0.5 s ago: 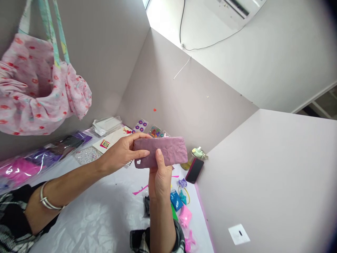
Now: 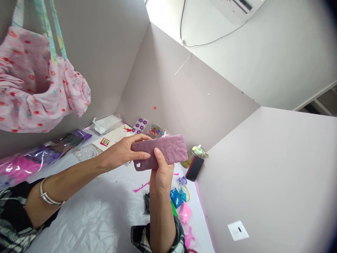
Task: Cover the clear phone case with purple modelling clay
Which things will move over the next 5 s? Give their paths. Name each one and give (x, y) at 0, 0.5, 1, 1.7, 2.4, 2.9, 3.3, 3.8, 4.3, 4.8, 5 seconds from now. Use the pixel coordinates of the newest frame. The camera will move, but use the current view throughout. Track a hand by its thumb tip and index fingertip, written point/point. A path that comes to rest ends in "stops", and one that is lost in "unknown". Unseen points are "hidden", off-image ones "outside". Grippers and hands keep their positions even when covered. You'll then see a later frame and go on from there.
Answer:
phone case covered in purple clay: (160, 153) (151, 153) (145, 148) (138, 152) (141, 154) (141, 157) (140, 159) (138, 161) (136, 163) (132, 163) (131, 165)
left hand: (154, 154)/(152, 144) (150, 150)/(145, 153) (147, 147)/(148, 147) (145, 152)/(143, 152) (144, 156)/(143, 156) (145, 156)/(144, 157) (146, 154)/(146, 156) (146, 154)/(145, 156) (148, 155)/(149, 154) (146, 149)/(140, 153) (147, 151)/(143, 153)
right hand: (156, 147)/(159, 143) (152, 149)/(155, 142) (148, 151)/(145, 145) (146, 152)/(144, 147) (147, 151)/(146, 149) (146, 151)/(146, 149) (147, 151)/(146, 149) (149, 150)/(147, 146) (150, 149)/(148, 151) (151, 149)/(148, 153) (150, 151)/(149, 156)

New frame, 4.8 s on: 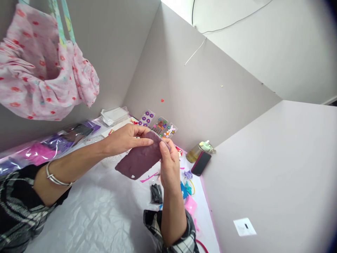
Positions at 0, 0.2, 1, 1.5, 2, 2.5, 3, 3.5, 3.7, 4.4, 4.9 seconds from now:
phone case covered in purple clay: (142, 155) (141, 156) (139, 153) (143, 153) (141, 155) (148, 153) (155, 130) (142, 161) (139, 166) (137, 169) (141, 169)
left hand: (156, 142)/(150, 145) (157, 144)/(152, 145) (155, 147)/(155, 146) (152, 151)/(152, 150) (147, 156)/(145, 155) (151, 150)/(152, 144) (153, 131)/(153, 132) (139, 163)/(138, 165) (136, 170)/(128, 172) (136, 172)/(127, 174) (136, 178)/(136, 176)
right hand: (161, 142)/(157, 146) (160, 144)/(158, 148) (156, 143)/(153, 142) (155, 144)/(154, 142) (153, 147)/(155, 144) (163, 144)/(163, 143) (163, 142)/(165, 138) (140, 165)/(140, 162) (136, 171)/(136, 168) (138, 172)/(135, 168) (138, 175)/(138, 170)

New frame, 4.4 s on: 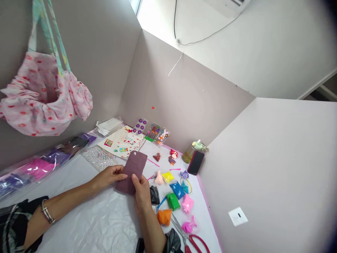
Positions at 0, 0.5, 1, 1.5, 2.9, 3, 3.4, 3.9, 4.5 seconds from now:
phone case covered in purple clay: (132, 172) (136, 172) (136, 169) (138, 168) (132, 174) (132, 175) (129, 177) stops
black clay packet: (154, 195) (154, 195) (154, 195) (154, 195) (154, 195) (154, 195) (154, 195) (150, 189) (154, 187)
left hand: (131, 175)/(123, 178) (131, 181)/(132, 179) (131, 182)/(131, 178) (130, 183)/(130, 179) (131, 173)/(127, 176) (131, 174)/(129, 175) (131, 179)/(132, 172) stops
right hand: (133, 175)/(130, 172) (133, 177)/(133, 174) (135, 176)/(134, 172) (135, 176)/(135, 172) (131, 178)/(133, 172) (131, 178)/(134, 172) (139, 173)/(138, 171) (149, 194)/(153, 187) (155, 182)/(154, 172)

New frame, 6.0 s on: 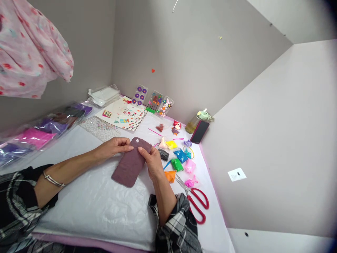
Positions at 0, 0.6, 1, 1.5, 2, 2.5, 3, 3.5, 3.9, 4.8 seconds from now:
phone case covered in purple clay: (132, 162) (130, 168) (130, 169) (129, 170) (129, 171) (129, 173) (127, 174) (126, 175) (125, 172) (122, 169)
left hand: (136, 148)/(129, 151) (135, 142)/(133, 149) (134, 143)/(133, 149) (133, 145)/(132, 149) (134, 145)/(135, 149) (135, 147)/(135, 150) (135, 147)/(134, 150) (135, 147)/(134, 151) (136, 145)/(134, 150) (133, 145)/(135, 140)

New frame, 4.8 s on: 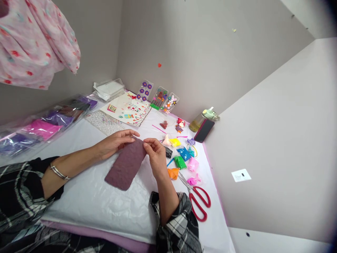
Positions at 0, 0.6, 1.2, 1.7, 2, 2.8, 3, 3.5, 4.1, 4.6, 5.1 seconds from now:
phone case covered in purple clay: (126, 164) (126, 166) (128, 164) (127, 166) (128, 165) (134, 164) (133, 163) (134, 161) (135, 164) (132, 161) (133, 163)
left hand: (138, 140)/(139, 136) (137, 142)/(140, 137) (138, 141)/(137, 139) (137, 141)/(136, 143) (138, 142)/(137, 143) (138, 138)/(140, 140) (138, 138)/(140, 138) (138, 135)/(139, 133) (139, 143)/(138, 145) (140, 142)/(140, 135) (140, 143)/(140, 138)
right hand: (144, 143)/(144, 142) (142, 144)/(142, 143) (146, 143)/(145, 142) (145, 143)/(144, 143) (145, 143)/(145, 143) (148, 142)/(148, 142) (150, 140)/(148, 141) stops

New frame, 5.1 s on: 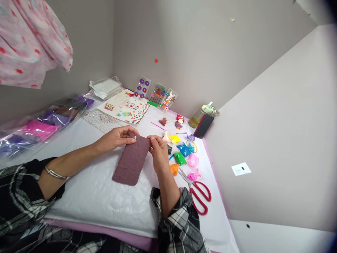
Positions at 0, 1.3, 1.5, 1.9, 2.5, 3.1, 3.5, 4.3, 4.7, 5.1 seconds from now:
phone case covered in purple clay: (132, 160) (134, 155) (135, 154) (136, 150) (138, 144) (139, 138) (142, 136) stops
left hand: (139, 140)/(139, 136) (140, 145)/(141, 138) (140, 144)/(142, 137) (140, 143)/(143, 135) (140, 141)/(142, 134) (139, 141)/(141, 134) (139, 141)/(141, 135) (139, 141)/(141, 142) (139, 143)/(138, 144) (138, 139)/(135, 143)
right hand: (149, 137)/(148, 139) (140, 142)/(145, 134) (139, 143)/(145, 134) (140, 141)/(146, 134) stops

